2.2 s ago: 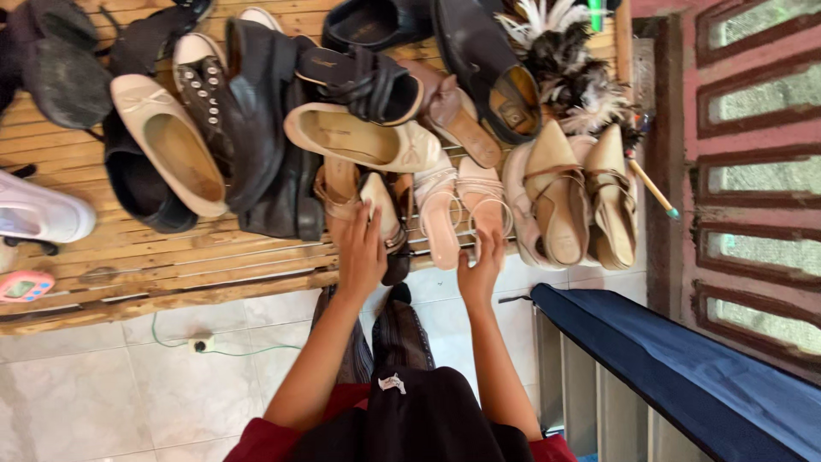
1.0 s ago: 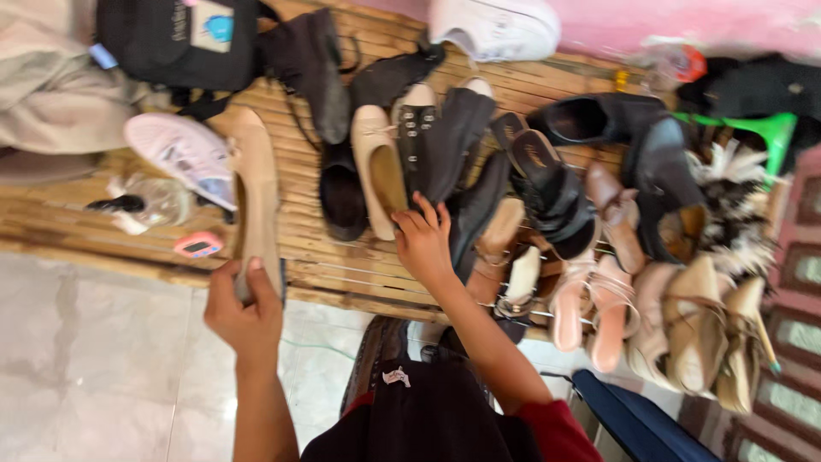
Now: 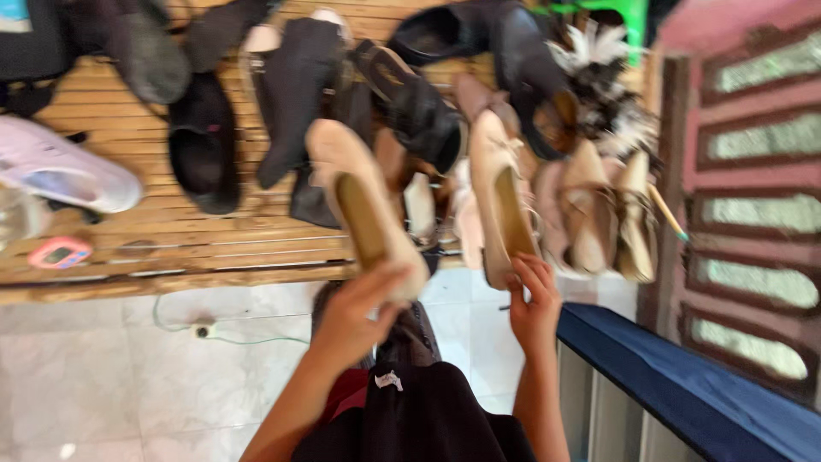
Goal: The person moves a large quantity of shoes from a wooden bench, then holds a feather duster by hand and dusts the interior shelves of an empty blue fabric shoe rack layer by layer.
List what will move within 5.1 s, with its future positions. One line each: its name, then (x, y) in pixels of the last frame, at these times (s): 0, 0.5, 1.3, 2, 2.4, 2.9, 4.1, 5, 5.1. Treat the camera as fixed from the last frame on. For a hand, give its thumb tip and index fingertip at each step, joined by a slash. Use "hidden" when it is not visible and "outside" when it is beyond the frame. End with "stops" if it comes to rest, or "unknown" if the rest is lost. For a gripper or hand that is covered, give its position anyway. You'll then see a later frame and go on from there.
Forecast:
beige ballet flat with bow: (363, 208) (536, 230) (496, 198) stops
beige ballet flat with bow: (502, 199) (574, 237) (610, 190) (533, 200) stops
black cross-strap sandal: (430, 126) (430, 126) (430, 126) (343, 180) (273, 206) (277, 203) (290, 234) (246, 238) (247, 236)
black cross-strap sandal: (389, 80) (389, 80) (389, 80) (389, 80) (389, 80) (427, 107) (374, 249) (321, 244) (323, 244)
black strappy heel with cream insole: (421, 212) (421, 212) (421, 212) (453, 241) (453, 261) (453, 261) (453, 261) (426, 208) (429, 208)
left hand: (399, 300)/(403, 268) (486, 295)/(510, 279) (429, 203)/(402, 165) (344, 228)/(324, 203) (318, 264)/(281, 228) (341, 259)/(295, 219) (326, 264)/(288, 244) (291, 263)/(254, 248) (291, 265)/(255, 247)
right hand: (513, 276)/(516, 263) (539, 286)/(536, 273) (531, 250)/(530, 233) (465, 260)/(464, 251) (450, 206)/(459, 186) (432, 131)/(458, 119) (385, 266)/(384, 246) (411, 226)/(442, 197) (416, 226)/(447, 197)

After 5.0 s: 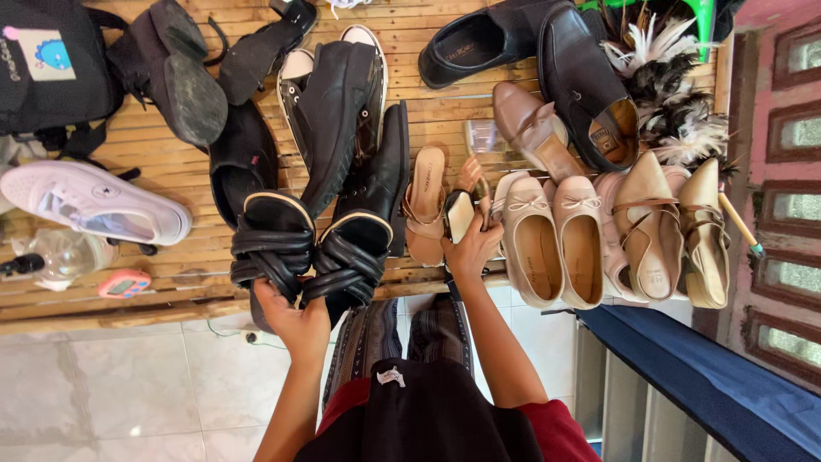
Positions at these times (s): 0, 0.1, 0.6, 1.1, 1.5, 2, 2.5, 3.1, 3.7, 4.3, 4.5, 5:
black cross-strap sandal: (272, 253) (273, 251) (283, 252) (289, 257) (313, 266) (309, 267) (346, 283) (408, 231) (421, 205) (411, 192) (446, 280) (446, 280)
black cross-strap sandal: (346, 266) (350, 264) (364, 257) (382, 267) (415, 286) (405, 279) (441, 308) (483, 226) (489, 199) (472, 184) (488, 205) (488, 205)
black strappy heel with cream insole: (460, 221) (464, 222) (467, 181) (438, 186) (428, 171) (453, 154) (471, 56) (486, 42) stops
tan heeled sandal: (426, 205) (426, 205) (453, 188) (429, 187) (413, 171) (435, 162) (469, 116) (487, 84) stops
tan heeled sandal: (473, 175) (473, 175) (466, 101) (438, 108) (426, 92) (426, 92) (426, 96) (429, 78) stops
left hand: (317, 278)/(281, 262) (317, 279)/(282, 260) (323, 285)/(285, 266) (328, 286)/(288, 268) (346, 293)/(308, 274) (345, 293)/(308, 275) (381, 307)/(344, 284) (438, 236)/(395, 237) (441, 222)/(413, 216) (431, 202)/(398, 199) (398, 216)/(382, 203) (354, 229)/(331, 236)
right hand: (444, 239)/(479, 211) (450, 239)/(484, 211) (454, 179)/(497, 149) (442, 199)/(478, 165) (426, 224)/(463, 222) (467, 210)/(474, 219) (490, 123)/(479, 120) (513, 261)/(523, 245) (501, 269)/(508, 251) (496, 267)/(502, 247) stops

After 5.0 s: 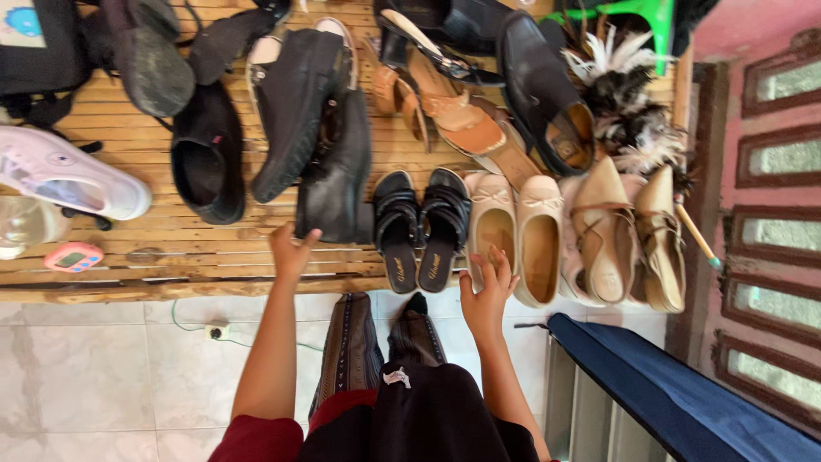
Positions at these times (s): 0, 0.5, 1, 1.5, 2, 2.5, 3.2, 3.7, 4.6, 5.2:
black lace-up ankle boot: (335, 173) (322, 267) (178, 338) (156, 382) (144, 398) outside (503, 297) (511, 288) (562, 292) (562, 292)
black lace-up ankle boot: (144, 58) (144, 58) (144, 58) (144, 58) (180, 163) (504, 297) (551, 276) (572, 276) (631, 300) (631, 300)
left hand: (322, 229)/(298, 234) (339, 288)/(331, 285) (265, 363)/(258, 363) (253, 375)/(244, 368) (223, 384)/(214, 380) (218, 439)/(205, 445) (493, 336)/(484, 326) (494, 341)/(488, 315) (498, 366)/(483, 303) (475, 259)/(472, 209)
right hand: (463, 274)/(471, 257) (449, 269)/(455, 256) (286, 224)/(275, 209) (243, 175)/(252, 121) (310, 159)/(357, 131) (600, 211)/(621, 201) (595, 217)/(602, 192) (529, 348)/(548, 344) (558, 350)/(581, 305) (627, 284)/(642, 270)

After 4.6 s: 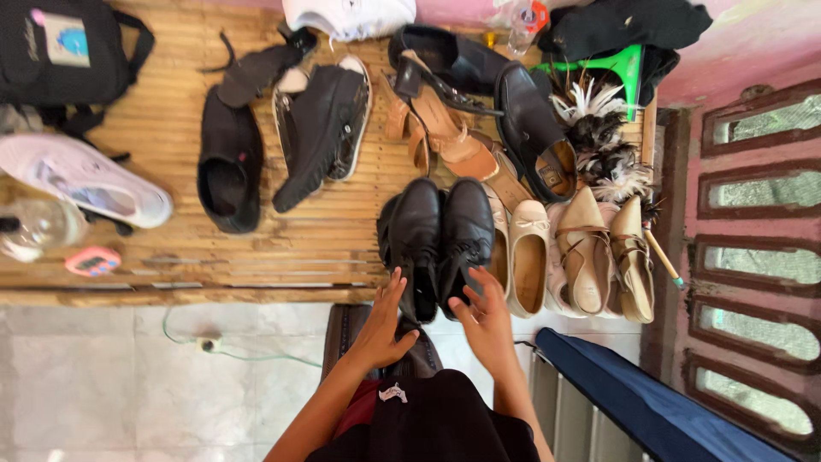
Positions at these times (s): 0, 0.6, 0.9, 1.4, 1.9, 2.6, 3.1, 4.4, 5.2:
tan heeled sandal: (455, 141) (455, 141) (455, 141) (487, 199) (563, 237) (397, 239) (381, 229) (382, 220) (378, 252)
tan heeled sandal: (405, 126) (405, 126) (405, 126) (406, 167) (435, 117) (346, 241) (333, 252) (340, 221) (354, 257)
left hand: (417, 332)/(401, 277) (400, 248)/(394, 206) (397, 211)/(384, 178) (410, 164)/(403, 160) (415, 155)/(405, 112) (344, 283)/(323, 262) (336, 286)/(318, 270) (354, 274)/(326, 246) (362, 210)/(326, 177)
right hand: (453, 302)/(472, 269) (516, 260)/(527, 248) (491, 236)/(495, 233) (512, 214)/(515, 214) (633, 263)/(632, 264) (396, 191)/(400, 186) (399, 235)/(392, 212) (368, 276)/(388, 246) (441, 256)/(450, 235)

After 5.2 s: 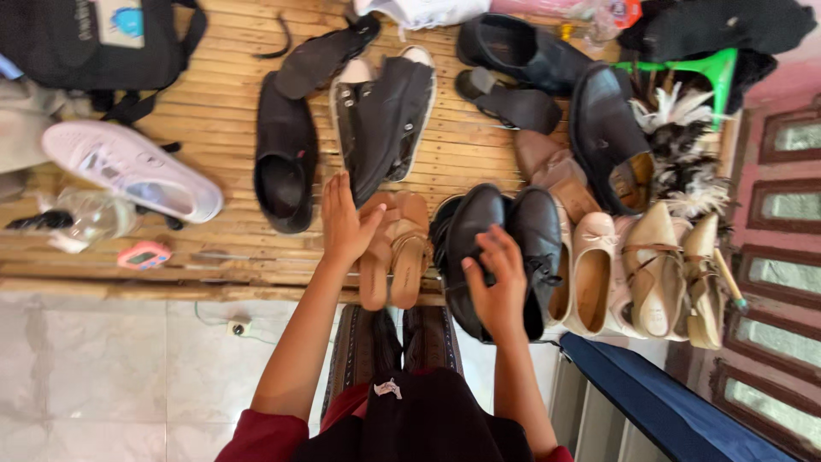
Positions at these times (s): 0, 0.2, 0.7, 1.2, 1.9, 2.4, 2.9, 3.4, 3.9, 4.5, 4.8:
black loafer with tan insole: (381, 126) (381, 126) (404, 134) (419, 141) (205, 299) (90, 372) (166, 330) (448, 303) (462, 301) (430, 282) (430, 282)
black loafer with tan insole: (611, 139) (611, 139) (603, 186) (605, 163) (492, 258) (331, 268) (326, 283) (383, 287) (406, 294) (381, 295) (381, 295)
dark canvas sneaker with white toe: (349, 113) (349, 113) (349, 113) (349, 113) (349, 113) (349, 113) (349, 113) (349, 113) (349, 113) (371, 173) (378, 161)
dark canvas sneaker with white toe: (412, 115) (412, 115) (412, 115) (412, 115) (412, 115) (412, 115) (412, 115) (412, 115) (412, 115) (412, 115) (428, 157)
left hand: (381, 207)/(343, 173) (386, 202)/(352, 179) (388, 129)/(358, 96) (411, 165)/(391, 156) (241, 329)/(245, 325) (135, 394)/(134, 395) (193, 372)/(194, 371) (424, 350)/(448, 339) (404, 347)/(386, 313) (377, 213)/(352, 200) (386, 196)/(356, 182)
right hand: (469, 260)/(478, 237) (546, 244)/(566, 227) (588, 268)/(601, 252) (604, 236)/(618, 233) (513, 316)/(530, 307) (326, 327)/(337, 320) (341, 357)/(354, 322) (429, 384)/(444, 375) (466, 381)/(473, 359) (435, 212)/(449, 190) (422, 193)/(453, 171)

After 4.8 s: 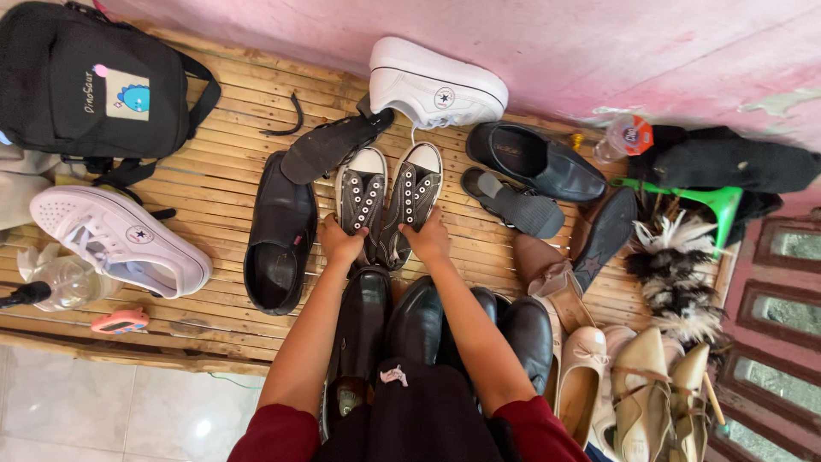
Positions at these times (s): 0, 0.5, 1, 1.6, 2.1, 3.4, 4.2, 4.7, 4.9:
dark canvas sneaker with white toe: (361, 199) (371, 178) (364, 182) (380, 317) (389, 328) (367, 327) stops
dark canvas sneaker with white toe: (413, 199) (410, 187) (499, 194) (435, 311) (424, 316) stops
black slip-on shoe with red tag: (280, 234) (280, 234) (280, 234) (280, 234) (280, 234) (252, 193) (249, 407) outside outside
black slip-on shoe: (535, 162) (535, 162) (535, 162) (535, 162) (535, 162) (495, 98) outside outside outside
left hand: (364, 230)/(333, 215) (372, 208)/(351, 196) (361, 223)/(335, 204) (375, 332)/(348, 310) (393, 334)/(357, 301) (271, 252)/(257, 249) outside outside outside
right hand: (401, 229)/(433, 208) (410, 202)/(426, 196) (498, 240)/(526, 220) (438, 344)/(460, 322) (475, 337)/(497, 315) (499, 108)/(513, 128) outside outside outside

